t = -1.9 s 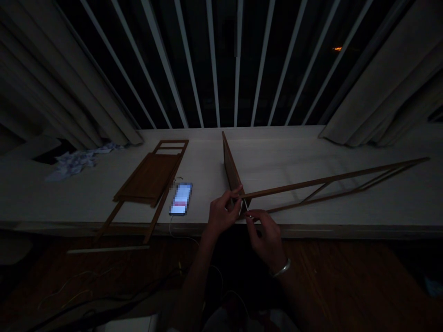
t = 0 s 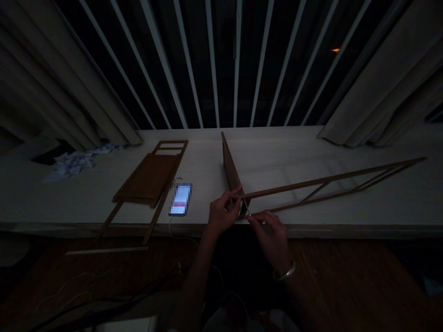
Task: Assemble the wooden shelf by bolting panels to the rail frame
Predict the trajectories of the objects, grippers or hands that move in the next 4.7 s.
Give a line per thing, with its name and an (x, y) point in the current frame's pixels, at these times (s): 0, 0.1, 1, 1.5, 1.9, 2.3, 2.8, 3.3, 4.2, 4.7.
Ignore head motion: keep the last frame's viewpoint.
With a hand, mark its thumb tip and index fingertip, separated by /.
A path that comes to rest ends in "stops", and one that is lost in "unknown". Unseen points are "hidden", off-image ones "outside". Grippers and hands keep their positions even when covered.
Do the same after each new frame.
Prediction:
left hand: (240, 203)/(237, 201) (240, 203)/(237, 201) (240, 203)/(237, 201) (239, 202)/(236, 201) (240, 203)/(239, 200) (240, 203)/(240, 193) (242, 202)/(246, 191) stops
right hand: (251, 219)/(251, 224) (250, 219)/(250, 225) (250, 216)/(247, 222) (250, 217)/(249, 221) (249, 217)/(247, 221) (250, 216)/(246, 231) (251, 215)/(248, 232) (250, 214)/(249, 233) (245, 215)/(250, 231) (244, 217)/(247, 230)

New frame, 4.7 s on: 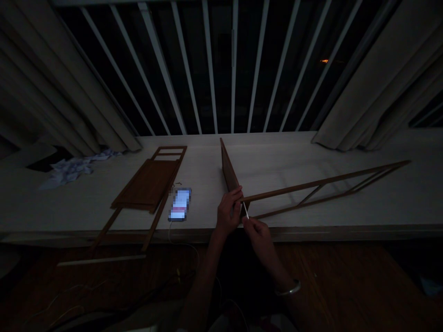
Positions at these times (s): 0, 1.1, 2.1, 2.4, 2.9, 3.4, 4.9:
right hand: (244, 219)/(247, 232) (246, 221)/(245, 230) (247, 222)/(246, 228) (250, 221)/(253, 230) (252, 222)/(253, 223) (252, 224)/(249, 219) (247, 228)/(245, 221)

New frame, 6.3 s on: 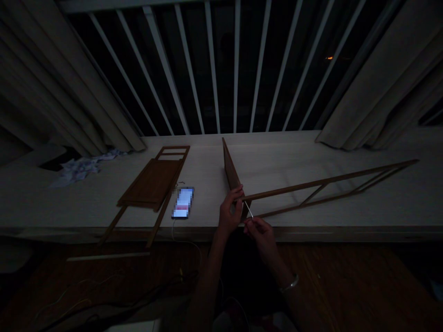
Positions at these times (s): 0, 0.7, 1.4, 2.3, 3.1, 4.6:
right hand: (248, 223)/(245, 224) (250, 224)/(251, 219) (258, 224)/(252, 222) (259, 223)/(255, 224) (261, 223)/(259, 225) (258, 217)/(253, 216)

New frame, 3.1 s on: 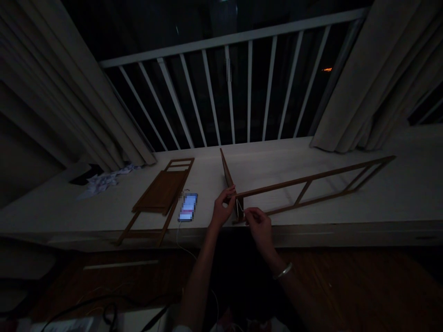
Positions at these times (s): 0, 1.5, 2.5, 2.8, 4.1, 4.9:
right hand: (246, 212)/(245, 214) (245, 209)/(242, 209) (242, 208)/(238, 214) (239, 213)/(233, 215) (235, 210)/(238, 210) (239, 212)/(241, 209)

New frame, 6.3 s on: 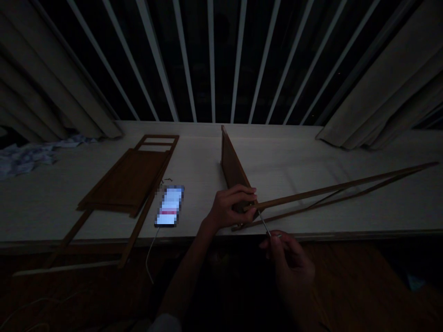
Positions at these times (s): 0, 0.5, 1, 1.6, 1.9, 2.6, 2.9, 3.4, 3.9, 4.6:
right hand: (272, 240)/(268, 240) (273, 240)/(266, 230) (277, 236)/(268, 236) (276, 234)/(270, 233) (269, 237)/(270, 235) (267, 241)/(271, 237) (264, 244)/(268, 237) (265, 238)/(266, 234) (270, 239)/(266, 246) (269, 240)/(263, 247)

